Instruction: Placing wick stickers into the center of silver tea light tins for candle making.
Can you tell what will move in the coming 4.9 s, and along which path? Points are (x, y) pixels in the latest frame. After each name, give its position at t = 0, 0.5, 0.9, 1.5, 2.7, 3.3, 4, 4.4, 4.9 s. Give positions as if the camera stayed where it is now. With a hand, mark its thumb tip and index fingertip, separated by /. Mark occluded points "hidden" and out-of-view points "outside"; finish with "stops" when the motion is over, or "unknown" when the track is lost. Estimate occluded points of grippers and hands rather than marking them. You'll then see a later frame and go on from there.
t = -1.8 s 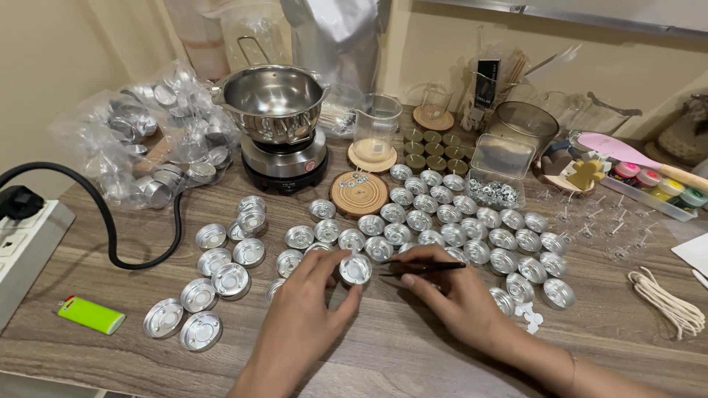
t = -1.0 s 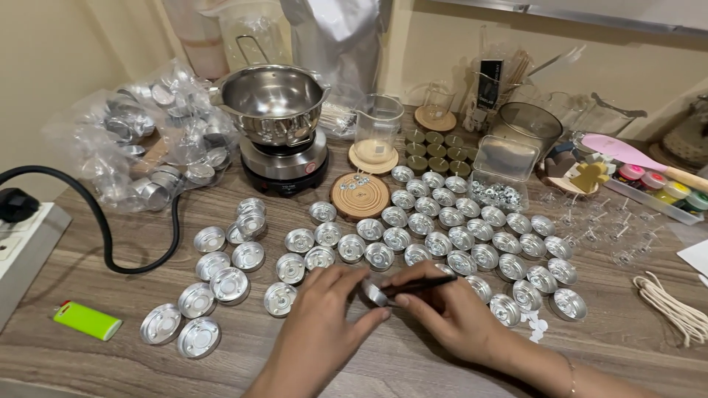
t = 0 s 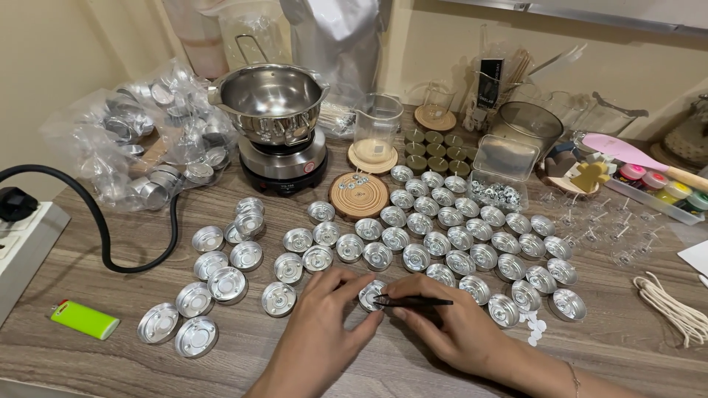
black tweezers: (416, 302) (413, 299) (414, 299) (446, 290) (599, 340) (610, 320) (588, 295) (589, 297) (548, 307)
right hand: (398, 315)/(394, 298) (397, 311)/(393, 294) (396, 313)/(393, 295) (427, 303)/(420, 284) (573, 354)/(565, 329) (591, 329)/(574, 308) (567, 302)/(554, 294) (582, 307)/(562, 301) (538, 307)/(520, 311)

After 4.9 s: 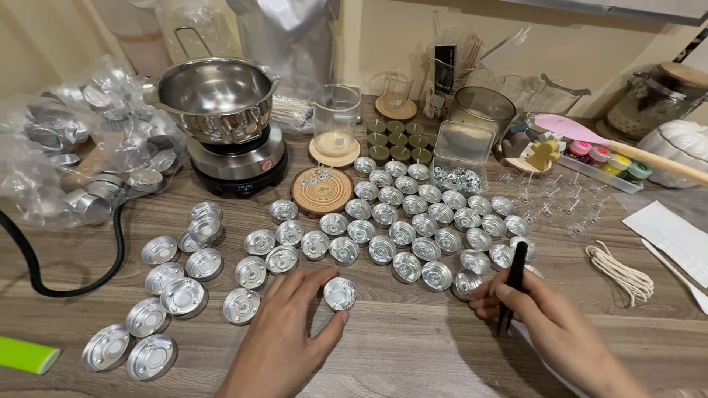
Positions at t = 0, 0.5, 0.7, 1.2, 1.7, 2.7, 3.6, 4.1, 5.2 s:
black tweezers: (512, 285) (505, 230) (427, 175) (335, 160) (395, 236) (380, 286) (580, 245) (537, 224) (502, 242)
silver tea light tin: (340, 293) (336, 294) (335, 292) (337, 291) (334, 291) (335, 291) (421, 319) (425, 308) (425, 308)
left hand: (344, 316)/(333, 267) (338, 316)/(331, 268) (335, 313)/(328, 266) (344, 317)/(325, 269) (336, 312)/(322, 271) (338, 314)/(326, 273) (420, 341)/(414, 304) (283, 226)/(275, 209) (263, 197)/(256, 202)
right hand: (503, 287)/(487, 292) (502, 235)/(475, 230) (419, 179)/(396, 189) (322, 173)/(323, 164) (373, 252)/(374, 241) (363, 303)/(358, 285) (545, 254)/(550, 233) (509, 236)/(508, 217) (476, 255)/(475, 236)

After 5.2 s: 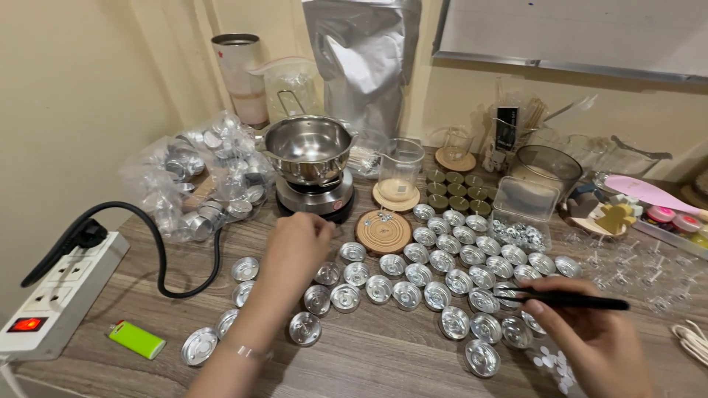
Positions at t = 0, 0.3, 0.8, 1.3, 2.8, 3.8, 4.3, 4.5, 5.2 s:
black tweezers: (564, 298) (566, 301) (572, 304) (569, 308) (456, 358) (616, 381) (483, 246) (422, 210) (409, 202)
silver tea light tin: (278, 253) (278, 253) (278, 253) (283, 243) (406, 352) (399, 345) (397, 336) (396, 335) (390, 324)
left hand: (334, 230)/(326, 233) (292, 299)/(287, 306) (257, 269)/(254, 253) (292, 258)/(272, 230) (414, 378)/(406, 332) (403, 365)/(399, 316) (411, 362)/(389, 303) (408, 355)/(385, 313) (403, 347)/(377, 299)
right hand: (535, 309)/(534, 289) (538, 309)/(536, 294) (541, 306)/(547, 293) (540, 314)/(543, 294) (438, 374)/(428, 354) (583, 390)/(578, 367) (458, 264)/(457, 246) (406, 223)/(413, 214) (396, 208)/(402, 203)

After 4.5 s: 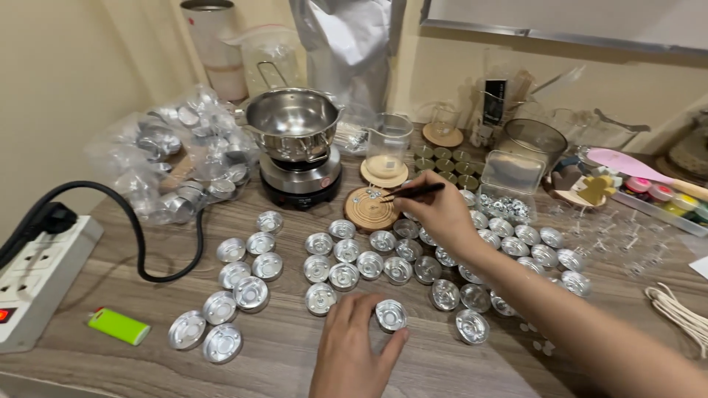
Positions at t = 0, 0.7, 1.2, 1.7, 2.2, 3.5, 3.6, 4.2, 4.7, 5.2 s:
black tweezers: (414, 191) (401, 183) (419, 189) (397, 186) (404, 171) (413, 257) (408, 291) (393, 305) (382, 303) (512, 233)
silver tea light tin: (389, 315) (383, 305) (382, 305) (383, 305) (384, 309) (385, 309) (383, 310) (380, 315) (382, 315) (425, 309)
left hand: (402, 334)/(378, 294) (397, 327)/(370, 281) (390, 324)/(372, 285) (391, 323)/(373, 282) (391, 327)/(372, 286) (390, 329)/(373, 289) (391, 329)/(371, 286) (388, 334)/(369, 289) (390, 333)/(370, 290) (428, 332)/(412, 280)
right hand: (398, 205)/(404, 195) (387, 190)/(393, 185) (399, 198)/(406, 191) (385, 196)/(394, 189) (389, 182)/(398, 176) (398, 278)/(391, 268) (405, 307)/(395, 292) (392, 317)/(386, 302) (392, 320)/(378, 301) (487, 253)/(478, 250)

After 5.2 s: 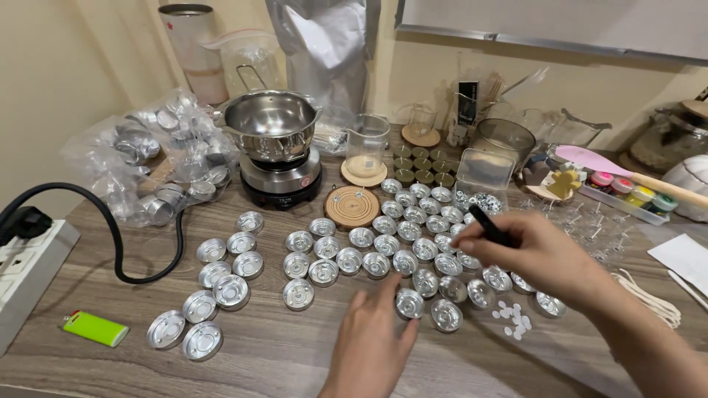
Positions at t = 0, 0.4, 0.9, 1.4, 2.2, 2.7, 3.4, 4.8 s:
black tweezers: (489, 227) (465, 223) (386, 166) (434, 249) (419, 314) (417, 308) (415, 313) (471, 293)
silver tea light tin: (248, 264) (248, 264) (253, 262) (380, 318) stops
left hand: (412, 325)/(396, 275) (294, 282)/(283, 257) (260, 278)/(251, 263) (377, 339)/(371, 298) stops
right hand: (465, 246)/(458, 244) (444, 238)/(444, 239) (376, 182)/(378, 184) (421, 251)/(407, 264) (401, 331)/(393, 318) (400, 326)/(394, 314) (396, 332)/(394, 316) (447, 310)/(435, 296)

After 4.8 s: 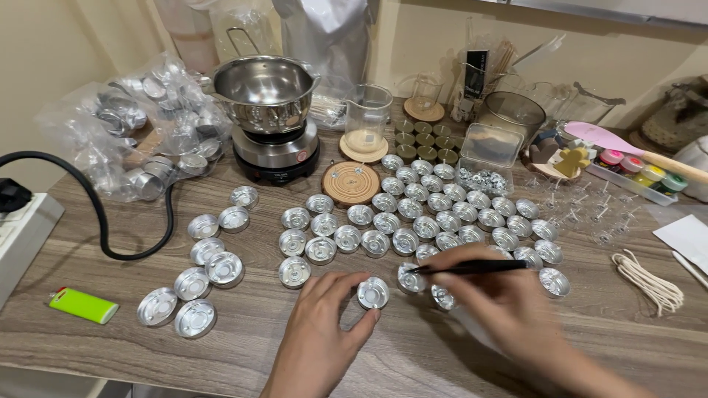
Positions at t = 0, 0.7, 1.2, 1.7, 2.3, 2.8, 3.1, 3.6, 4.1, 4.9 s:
black tweezers: (469, 266) (560, 275) (560, 271) (570, 251) (385, 156) (406, 166) (419, 255) (406, 268) (413, 277) (463, 215)
silver tea light tin: (373, 293) (372, 291) (371, 287) (372, 287) (365, 286) (366, 286) (365, 286) (363, 287) (364, 285) (367, 279)
left hand: (375, 315)/(365, 271) (377, 308)/(361, 270) (373, 308)/(358, 268) (376, 305)/(359, 267) (364, 303)/(355, 263) (365, 305)/(357, 265) (364, 306)/(354, 264) (364, 307)/(355, 265) (364, 307)/(355, 264) (367, 300)/(354, 254)
right hand: (444, 284)/(432, 270) (535, 288)/(529, 276) (535, 283)/(524, 271) (541, 264)/(530, 259) (372, 166)/(382, 155) (384, 176)/(390, 173) (394, 272)/(402, 261) (390, 284)/(390, 275) (391, 295)/(396, 276) (435, 240)/(437, 227)

